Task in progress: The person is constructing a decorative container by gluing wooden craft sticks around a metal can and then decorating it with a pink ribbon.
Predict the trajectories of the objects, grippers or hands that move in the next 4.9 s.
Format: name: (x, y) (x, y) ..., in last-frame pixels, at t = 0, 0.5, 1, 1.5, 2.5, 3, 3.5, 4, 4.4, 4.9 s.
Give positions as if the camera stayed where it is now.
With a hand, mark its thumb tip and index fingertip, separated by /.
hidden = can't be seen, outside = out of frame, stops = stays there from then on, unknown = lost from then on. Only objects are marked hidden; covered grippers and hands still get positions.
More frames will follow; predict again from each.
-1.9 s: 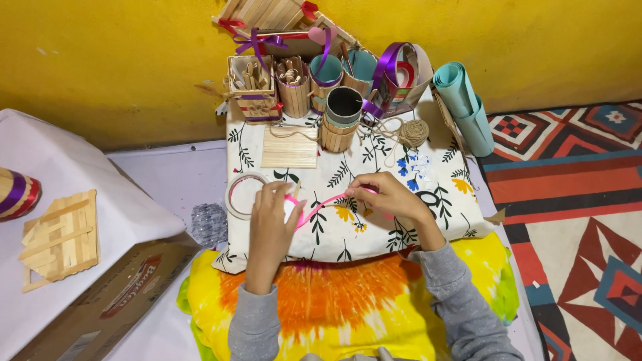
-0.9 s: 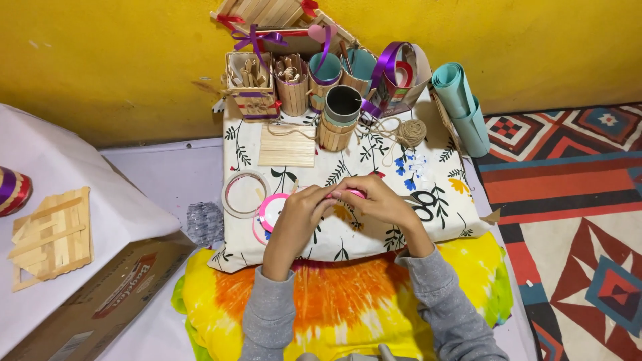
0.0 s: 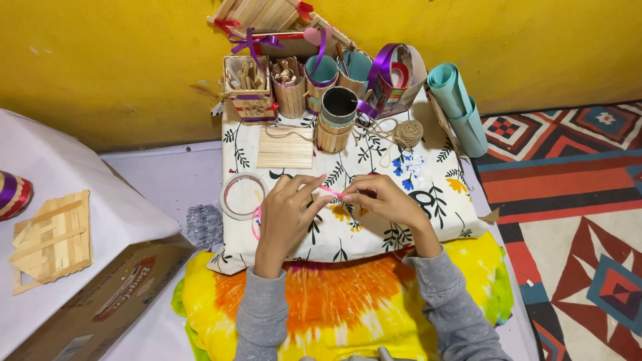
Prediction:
left hand: (333, 197)/(326, 178) (333, 209)/(331, 210) (334, 193)/(344, 201) (330, 184)/(333, 176) (317, 182)/(320, 184) (331, 186)/(331, 179) (336, 182)/(335, 176) (339, 185)/(339, 181) (341, 187)/(340, 181) (349, 193)/(344, 180)
right hand: (344, 199)/(338, 202) (343, 204)/(338, 204) (345, 209)/(340, 209) (346, 189)/(343, 193) (339, 189)/(339, 193) (344, 183)/(340, 178) (340, 184)/(340, 175) (345, 186)/(345, 178) (343, 185)/(341, 177) (350, 189)/(359, 178)

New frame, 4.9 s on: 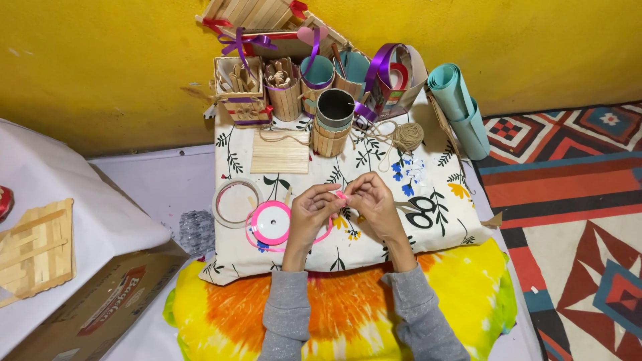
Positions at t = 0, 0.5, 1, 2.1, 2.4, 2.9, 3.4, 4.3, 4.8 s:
left hand: (345, 202)/(339, 188) (344, 203)/(342, 196) (344, 202)/(340, 197) (336, 191)/(335, 184) (341, 196)/(337, 181) (334, 193)/(325, 178) (332, 191)/(323, 181) (334, 194)/(333, 187) (332, 193)/(331, 188)
right hand: (345, 198)/(355, 186) (346, 204)/(344, 195) (343, 198)/(339, 194) (336, 196)/(336, 188) (339, 192)/(337, 186) (341, 190)/(339, 187) (339, 194)/(335, 194) (339, 188)/(333, 191) (337, 187)/(332, 187)

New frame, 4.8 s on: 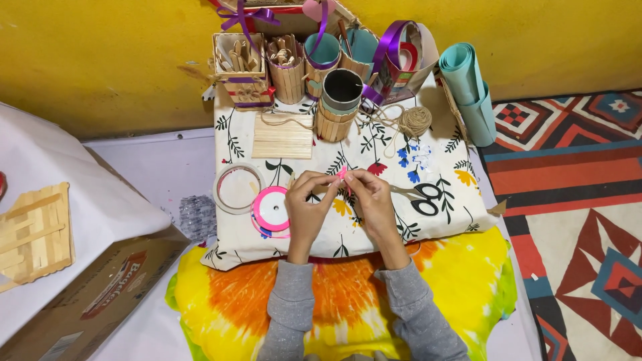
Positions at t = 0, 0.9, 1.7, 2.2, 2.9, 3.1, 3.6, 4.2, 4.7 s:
pink ribbon strand: (342, 174) (342, 185) (344, 185) (351, 190) (349, 187) (349, 187) (353, 191) (348, 185) (345, 185)
left hand: (339, 182)/(338, 176) (340, 186)/(340, 184) (339, 193)/(333, 181) (351, 203)/(349, 201) (345, 186)/(345, 183) (342, 187)/(345, 187) (346, 191)/(346, 193) (341, 186)/(342, 182) (342, 188)/(330, 166)
right hand: (344, 175)/(339, 175) (346, 178)/(343, 181) (357, 175)/(352, 178) (364, 175)/(357, 178) (360, 178)/(354, 178) (359, 180)/(353, 181) (365, 179)/(360, 181) (364, 180)/(357, 178) (348, 187)/(348, 181)

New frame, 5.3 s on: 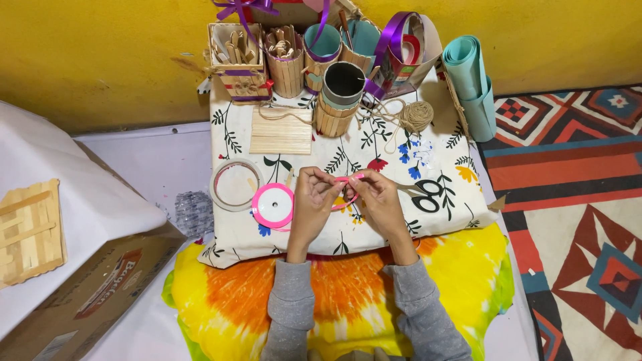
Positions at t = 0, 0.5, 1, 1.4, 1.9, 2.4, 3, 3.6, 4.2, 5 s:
left hand: (339, 186)/(324, 175) (341, 184)/(331, 175) (344, 183)/(342, 177) (341, 184)/(343, 185) (342, 183)/(342, 183) (345, 184)/(344, 183) (345, 187)/(344, 187) (342, 183)/(343, 178) (339, 187)/(343, 189) (345, 186)/(343, 185)

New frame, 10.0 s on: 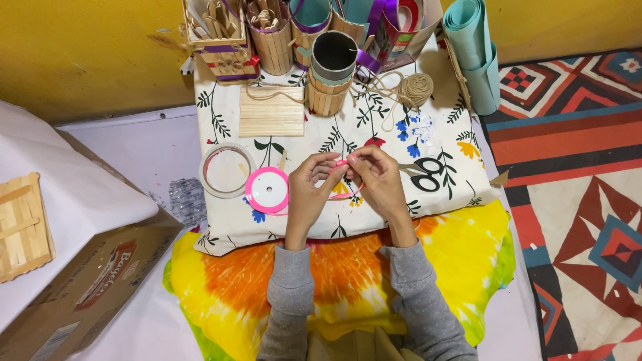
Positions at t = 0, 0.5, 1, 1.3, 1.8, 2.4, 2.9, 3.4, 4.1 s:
left hand: (343, 168)/(337, 157) (341, 168)/(341, 169) (339, 169)/(339, 171) (341, 172)/(327, 154) (338, 170)/(325, 147) (340, 173)/(329, 158) (334, 171)/(321, 155) (343, 176)/(329, 151) (340, 167)/(335, 153)

